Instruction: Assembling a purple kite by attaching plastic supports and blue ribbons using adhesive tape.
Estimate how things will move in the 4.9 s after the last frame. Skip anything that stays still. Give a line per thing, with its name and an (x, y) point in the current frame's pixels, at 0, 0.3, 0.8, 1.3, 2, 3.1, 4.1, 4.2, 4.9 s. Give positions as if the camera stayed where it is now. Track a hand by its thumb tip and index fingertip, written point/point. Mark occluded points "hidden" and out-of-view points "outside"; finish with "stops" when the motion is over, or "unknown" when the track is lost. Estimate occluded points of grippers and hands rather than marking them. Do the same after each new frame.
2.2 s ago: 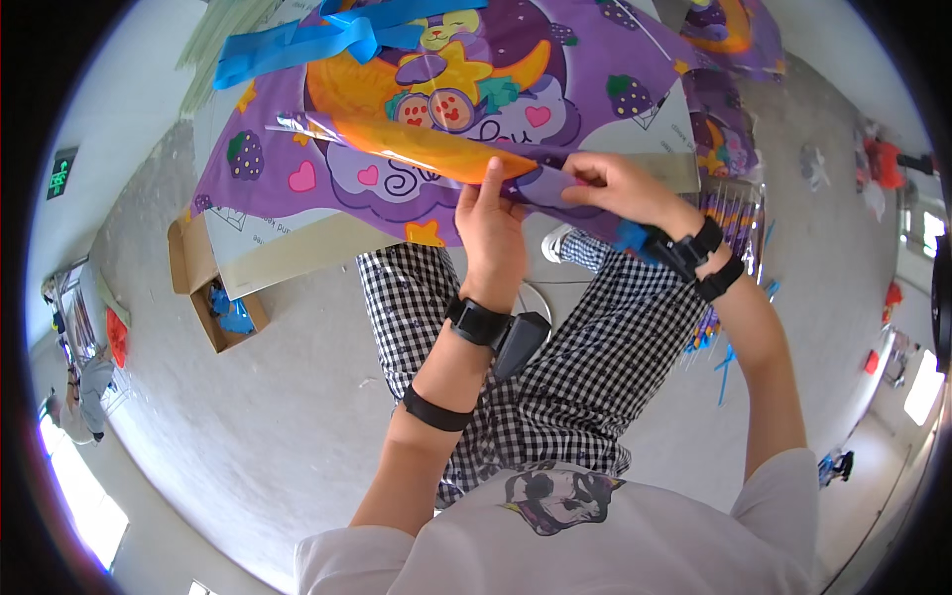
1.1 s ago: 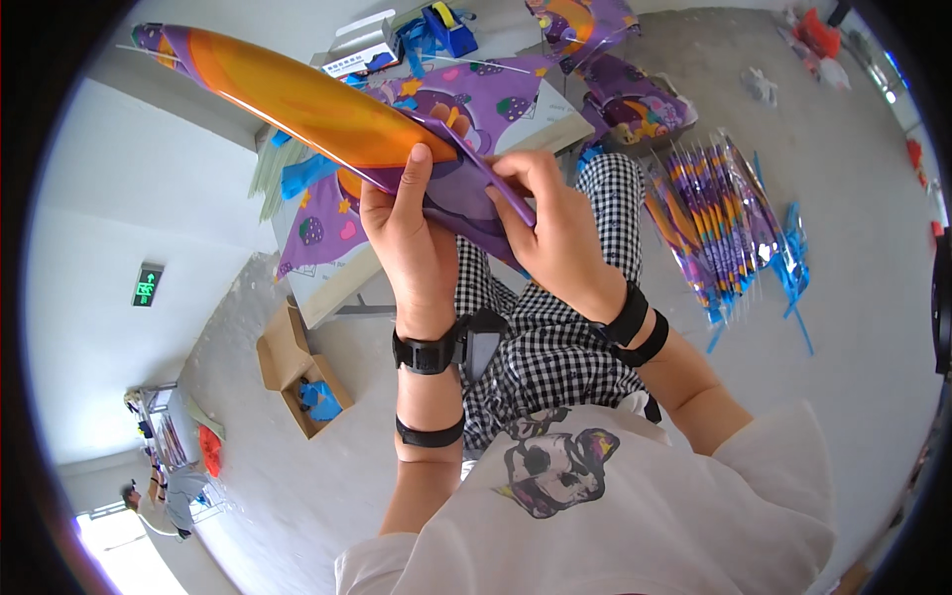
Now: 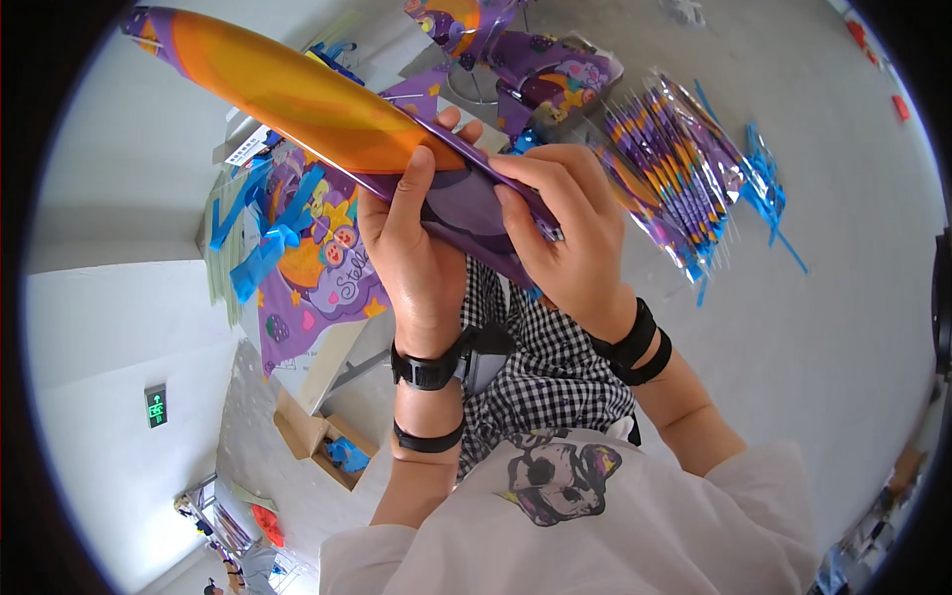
rolled purple and orange kite: (364, 134) (309, 181) (288, 195) (340, 147) (376, 89) (634, 191) (689, 246) (689, 247) (720, 235)
left hand: (422, 155)/(417, 118) (368, 196)/(360, 162) (332, 203)/(326, 175) (355, 187)/(358, 165) (272, 95)/(287, 74) (545, 125)/(544, 122) (599, 77)/(596, 76) (600, 80)/(598, 78) outside
right hand: (510, 193)/(510, 159) (439, 256)/(427, 233) (395, 296)/(377, 238) (427, 233)/(417, 214) (496, 182)/(500, 171) (650, 282)/(642, 274) (664, 308)/(663, 313) (664, 310)/(663, 314) (676, 320)/(674, 315)

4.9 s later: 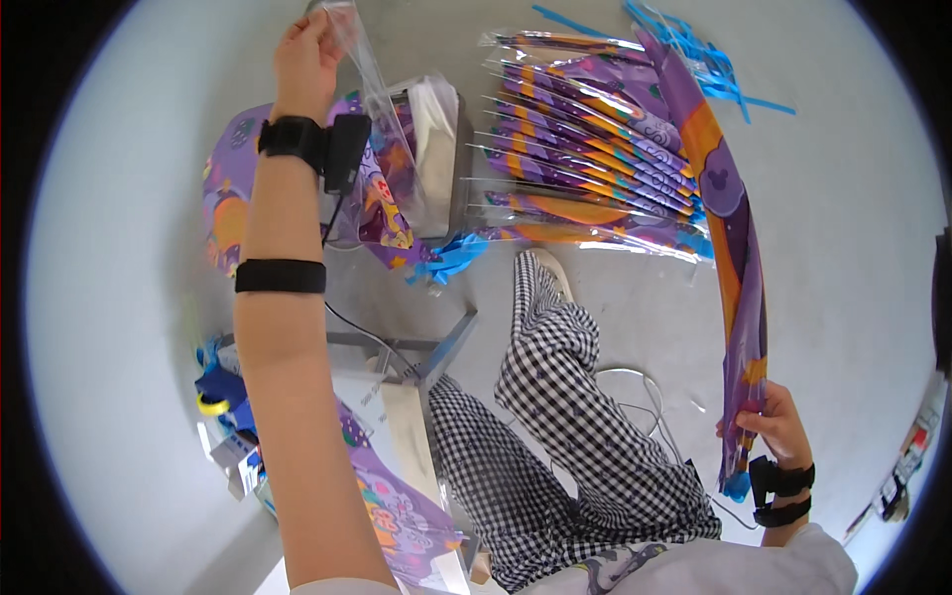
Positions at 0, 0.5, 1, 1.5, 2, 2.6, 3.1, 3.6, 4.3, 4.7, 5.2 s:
rolled purple and orange kite: (732, 223) (770, 233) (743, 289) (741, 272) (684, 319) (564, 429) (451, 543) (415, 569) (446, 584) (453, 588) outside
clear plastic sleeve: (379, 104) (350, 234) (342, 398) (374, 506) (415, 508) (410, 545) (462, 571) outside outside outside outside
right hand: (735, 418)/(730, 401) (742, 399)/(735, 382) (734, 418)/(726, 401) (742, 417)/(734, 400) (715, 446)/(704, 428) (666, 495)/(654, 465) (566, 565)/(529, 536) (499, 588)/(466, 560) outside/(513, 575) outside/(522, 579) outside/(509, 587)

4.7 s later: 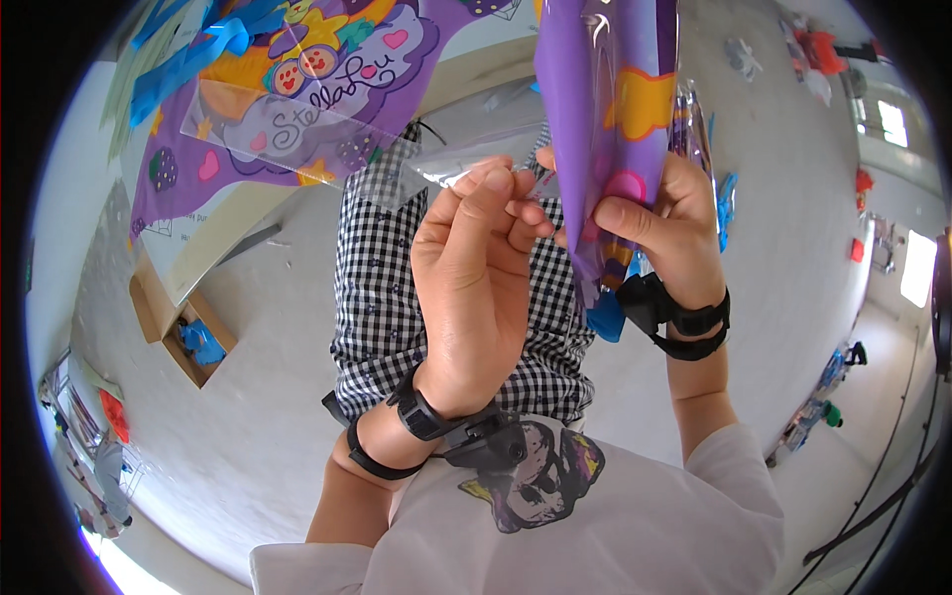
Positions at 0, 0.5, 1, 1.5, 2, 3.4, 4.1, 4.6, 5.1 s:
rolled purple and orange kite: (607, 82) (577, 72) (640, 134) (601, 321) (596, 309) (588, 272) (628, 251) (613, 219) (643, 255)
clear plastic sleeve: (379, 146) (361, 138) (384, 115) (392, 120) (400, 119) (427, 117) (531, 92) (574, 57) (624, 160)
left hand: (484, 174)/(507, 166) (451, 153)/(482, 163) (478, 136)/(485, 147) (479, 149)/(486, 161) (470, 145)/(472, 159) (546, 180)/(551, 208) (642, 314)/(628, 331) (605, 242)/(596, 205) (603, 305)/(606, 292)
right hand: (590, 201)/(583, 173) (578, 209)/(568, 163) (700, 307)/(700, 292) (658, 426)/(657, 417) (669, 414)/(663, 403) (652, 402)/(643, 388) (668, 372)/(654, 360) (639, 338)/(624, 320) (637, 315)/(623, 297)

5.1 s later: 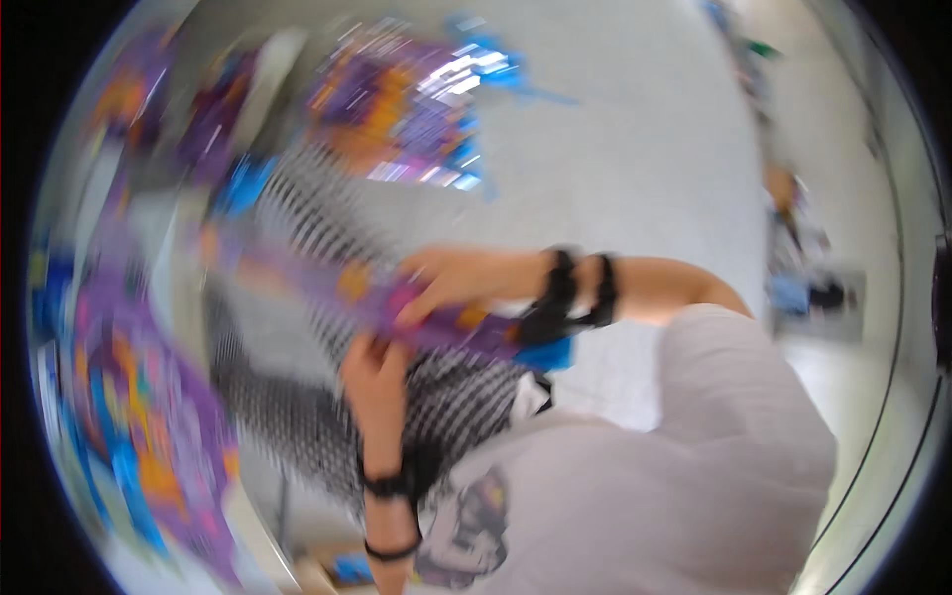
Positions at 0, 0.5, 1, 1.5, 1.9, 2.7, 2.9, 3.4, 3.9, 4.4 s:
rolled purple and orange kite: (350, 286) (328, 274) (296, 272) (303, 257) (275, 244) (278, 255) (277, 284) (305, 406) (309, 432) (339, 423)
clear plastic sleeve: (260, 265) (258, 243) (255, 263) (297, 259) (276, 247) (291, 259) (295, 291) (319, 419) (331, 446) (357, 434)
thin adhesive backing strip: hidden hidden hidden hidden hidden hidden hidden (380, 456) (388, 495) (456, 495)
left hand: (389, 339)/(385, 322) (404, 345)/(403, 331) (397, 343)/(402, 327) (414, 327)/(420, 311) (429, 327)/(437, 311) (438, 345)/(442, 317) (421, 366)/(425, 338) (361, 476)/(366, 454) (370, 487)/(320, 470) (439, 499)/(416, 491)
right hand: (399, 329)/(391, 314) (424, 337)/(410, 310) (468, 339)/(458, 335) (465, 317)/(462, 309) (483, 358)/(480, 341) (471, 325)/(457, 304) (468, 298)/(436, 269) (378, 427)/(377, 421) (396, 454)/(384, 455) (445, 451)/(429, 456)

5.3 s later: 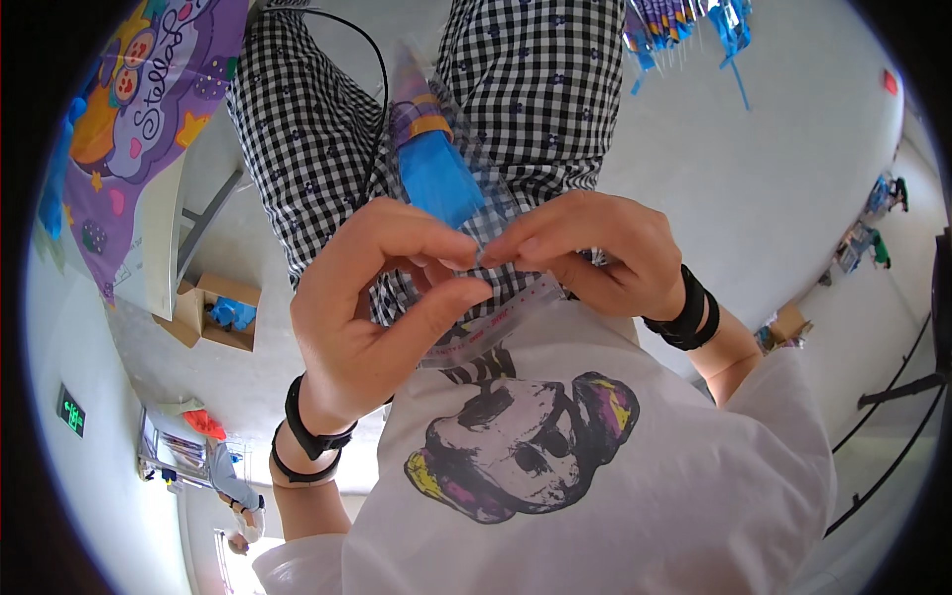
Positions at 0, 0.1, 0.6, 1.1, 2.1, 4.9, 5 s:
rolled purple and orange kite: (421, 119) (426, 116) (431, 114) (439, 106) (452, 100) (447, 93) (444, 102)
clear plastic sleeve: (436, 156) (441, 153) (443, 147) (446, 144) (459, 135) (460, 144) (462, 147)
thin adhesive backing strip: (498, 321) (502, 319) hidden hidden hidden (486, 305) (428, 312)
left hand: (481, 293)/(463, 267) (485, 280)/(469, 254) (506, 289)/(495, 262) (489, 293)/(484, 284) (498, 284)/(499, 241) (470, 368)/(453, 362) (337, 437)/(297, 438)
right hand: (533, 252)/(527, 251) (531, 251)/(534, 240) (521, 255)/(535, 240) (516, 271)/(518, 257) (513, 259)/(529, 233) (548, 241)/(553, 230) (553, 230)/(570, 217)

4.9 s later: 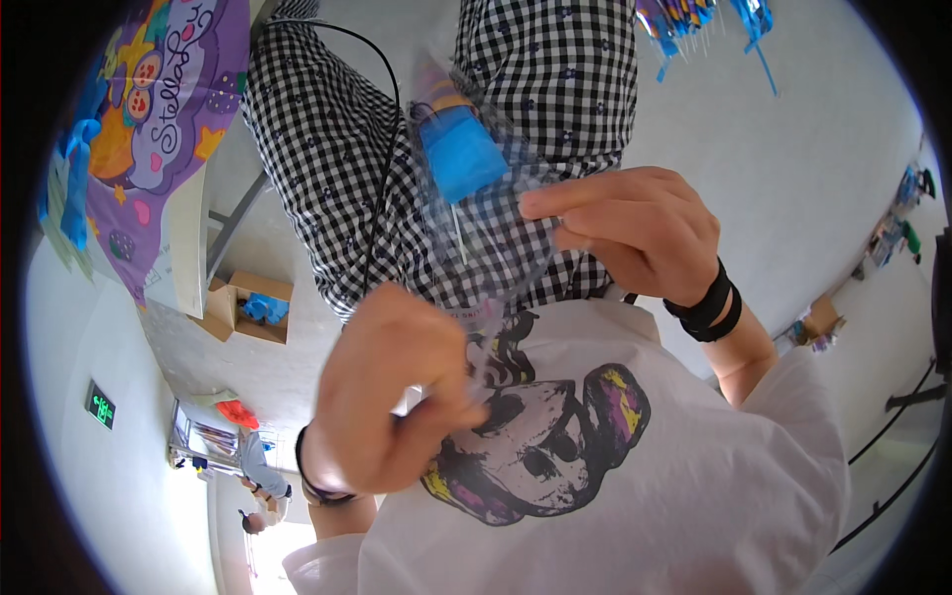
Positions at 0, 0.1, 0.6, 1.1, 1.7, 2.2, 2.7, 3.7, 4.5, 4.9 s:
rolled purple and orange kite: (443, 101) (439, 112) (413, 123) (415, 123) (418, 129) (410, 131) (433, 125) outside outside outside
clear plastic sleeve: (461, 152) (461, 157) (442, 173) (443, 167) (437, 169) (427, 169) (432, 125) outside outside outside
thin adhesive backing strip: (491, 315) (431, 325) hidden hidden hidden hidden hidden hidden hidden hidden
left hand: (476, 376)/(455, 373) (344, 442)/(308, 443) (264, 341)/(248, 318) (459, 291)/(442, 277) (444, 293)/(428, 299) (442, 274)/(408, 280) (423, 148)/(414, 77) unknown
right hand: (557, 247)/(559, 237) (560, 236)/(574, 225) (553, 253)/(575, 238) (566, 258)/(580, 238) (553, 253)/(573, 239) (531, 271)/(527, 244) (519, 119)/(525, 94) (895, 122)/(894, 105) (776, 41)/(763, 26) (665, 10)/(658, 8)

